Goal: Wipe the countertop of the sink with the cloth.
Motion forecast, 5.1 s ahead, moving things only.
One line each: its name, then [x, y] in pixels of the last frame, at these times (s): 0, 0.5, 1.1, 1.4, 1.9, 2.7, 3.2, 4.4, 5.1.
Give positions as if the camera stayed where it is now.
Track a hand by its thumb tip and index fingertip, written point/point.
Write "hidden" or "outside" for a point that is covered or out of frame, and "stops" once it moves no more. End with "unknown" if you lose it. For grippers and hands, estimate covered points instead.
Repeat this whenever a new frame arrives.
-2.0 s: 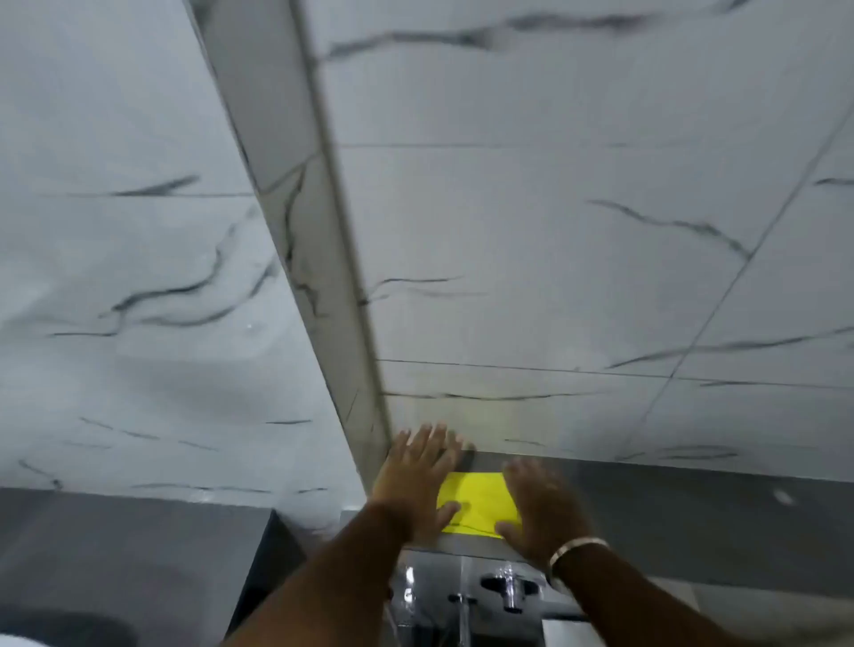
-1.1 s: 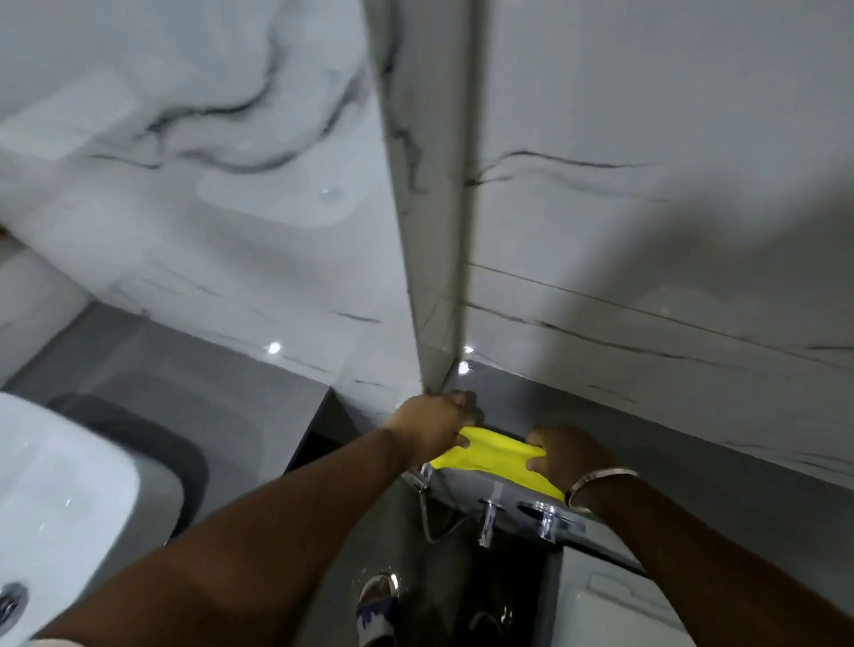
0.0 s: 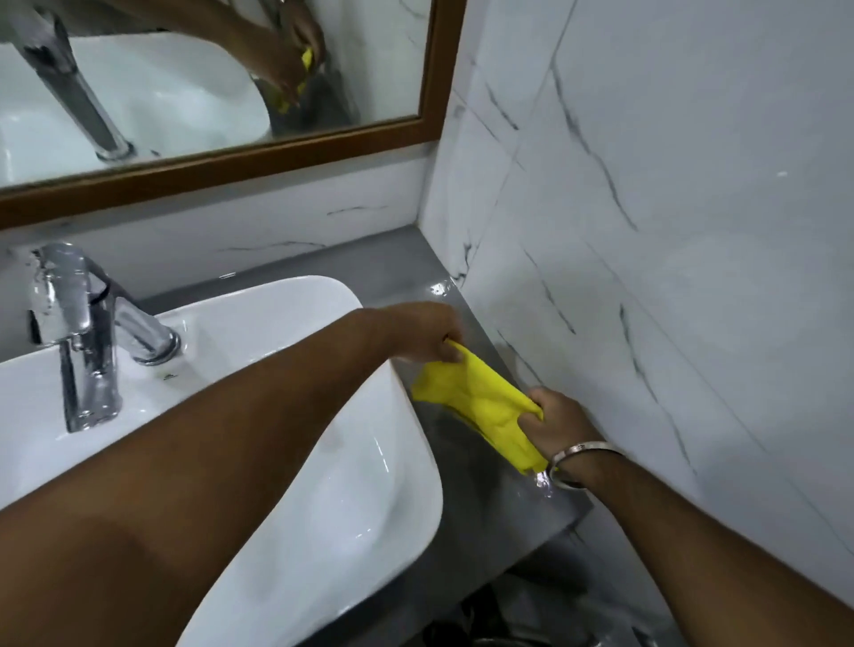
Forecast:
yellow cloth: [486, 402] [478, 399] [442, 317] [466, 445] [450, 438] [482, 390] [465, 420] [488, 534] [521, 496]
left hand: [460, 354]/[454, 348] [422, 349]/[404, 289] [415, 352]/[384, 284] [409, 349]/[382, 285] [410, 347]/[392, 287] [420, 389]/[427, 332] [421, 389]/[430, 332] [453, 507]/[468, 405] [455, 508]/[473, 406]
right hand: [527, 416]/[521, 412] [491, 422]/[492, 376] [437, 318]/[433, 295] [455, 458]/[418, 427] [439, 454]/[413, 419] [461, 373]/[446, 338] [454, 427]/[429, 388] [484, 544]/[452, 508] [480, 517]/[478, 467]

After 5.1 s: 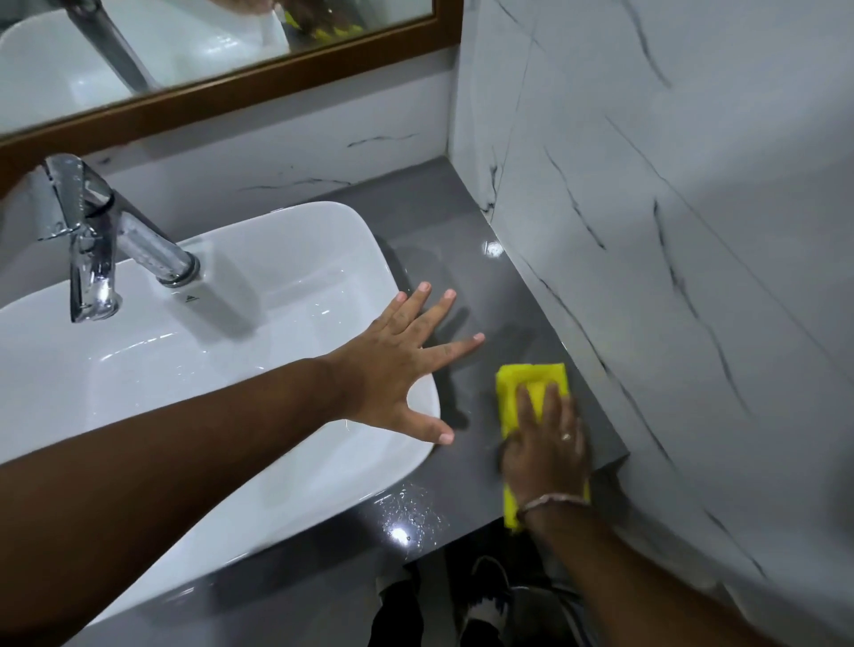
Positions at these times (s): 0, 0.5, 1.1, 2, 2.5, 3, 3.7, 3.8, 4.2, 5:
yellow cloth: [538, 434] [530, 441] [404, 528] [329, 569] [228, 612] [445, 523] outside outside outside outside
left hand: [451, 431]/[477, 329] [455, 421]/[467, 324] [84, 563]/[60, 486] [67, 570]/[42, 488] [58, 576]/[36, 494] [60, 570]/[41, 488] [43, 574]/[32, 492] [45, 578]/[34, 494] outside outside
right hand: [494, 453]/[495, 405] [508, 443]/[518, 402] [406, 534]/[391, 473] [305, 593]/[312, 529] [236, 642]/[234, 579] [450, 524]/[460, 477] [236, 555]/[259, 461] [238, 527]/[271, 431] [97, 576]/[130, 486] [69, 581]/[98, 504]

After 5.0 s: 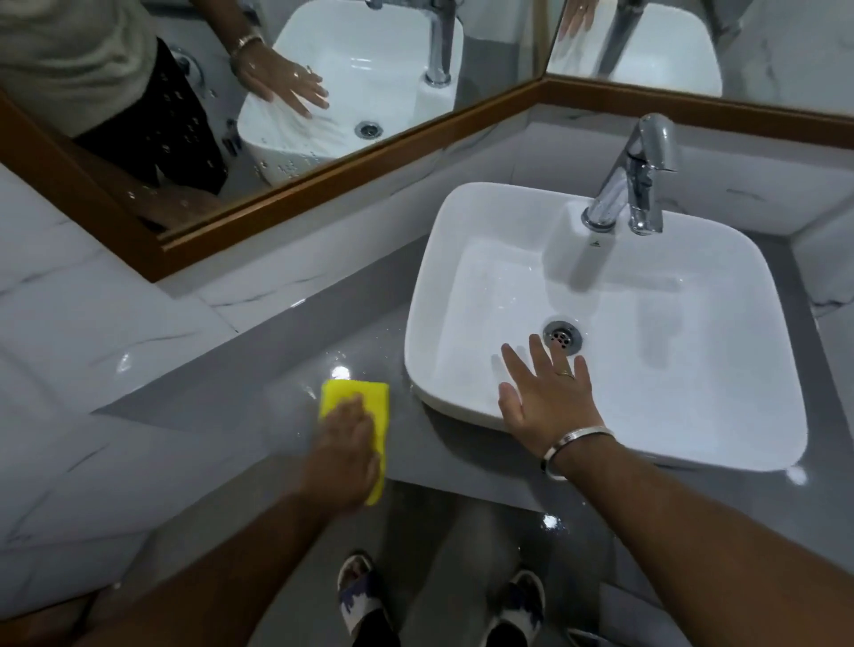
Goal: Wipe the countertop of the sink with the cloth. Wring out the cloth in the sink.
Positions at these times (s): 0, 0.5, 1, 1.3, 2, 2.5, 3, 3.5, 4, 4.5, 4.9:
yellow cloth: [355, 434] [370, 431] [368, 433] [312, 387] [269, 400] [362, 433] [340, 402] [383, 439] [369, 430] [481, 446] [662, 399]
left hand: [385, 466]/[376, 432] [398, 444]/[385, 402] [395, 426]/[382, 386] [330, 371]/[298, 350] [318, 393]/[290, 369] [385, 455]/[388, 404] [369, 404]/[333, 383] [355, 450]/[347, 420] [345, 463]/[358, 405] [457, 463]/[444, 373] [602, 350]/[604, 348]
right hand: [500, 384]/[503, 346] [458, 373]/[463, 344] [458, 371]/[462, 344] [458, 371]/[461, 344] [456, 372]/[461, 344] [457, 371]/[460, 342] [458, 374]/[463, 341] [417, 455]/[402, 414] [387, 463]/[403, 463] [485, 449]/[458, 462] [672, 444]/[639, 462]

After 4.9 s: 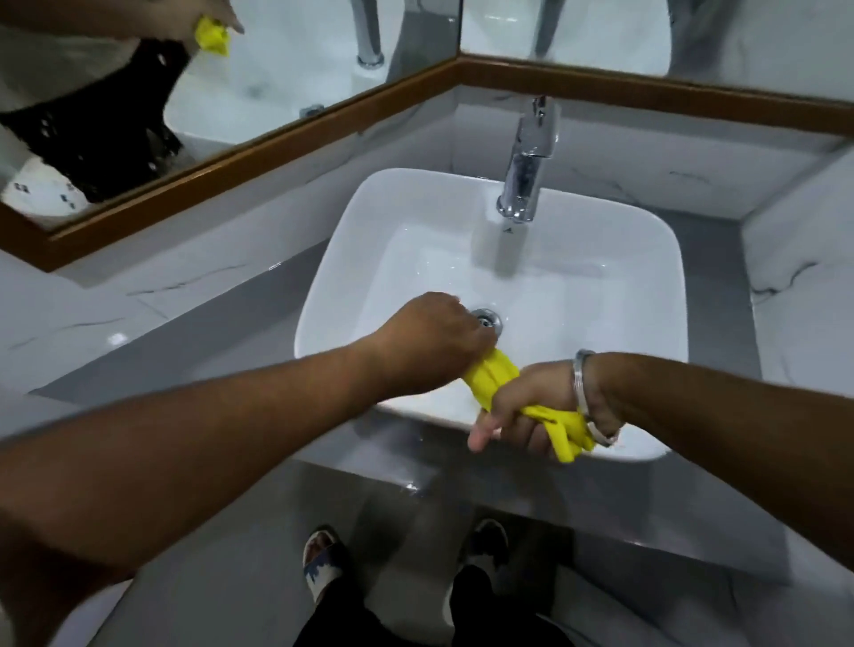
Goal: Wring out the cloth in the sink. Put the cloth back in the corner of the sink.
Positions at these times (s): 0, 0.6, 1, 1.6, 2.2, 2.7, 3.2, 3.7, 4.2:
yellow cloth: [507, 390] [486, 360] [477, 363] [477, 346] [453, 338] [627, 490] outside outside outside
left hand: [471, 339]/[478, 337] [505, 378]/[482, 377] [511, 368]/[486, 365] [451, 372]/[455, 320] [440, 335]/[439, 316] [612, 481]/[630, 461] outside outside outside
right hand: [493, 433]/[480, 450] [508, 343]/[499, 337] [487, 333]/[481, 331] [489, 357]/[501, 336] [490, 357]/[507, 340] [683, 579]/[705, 549] outside outside outside

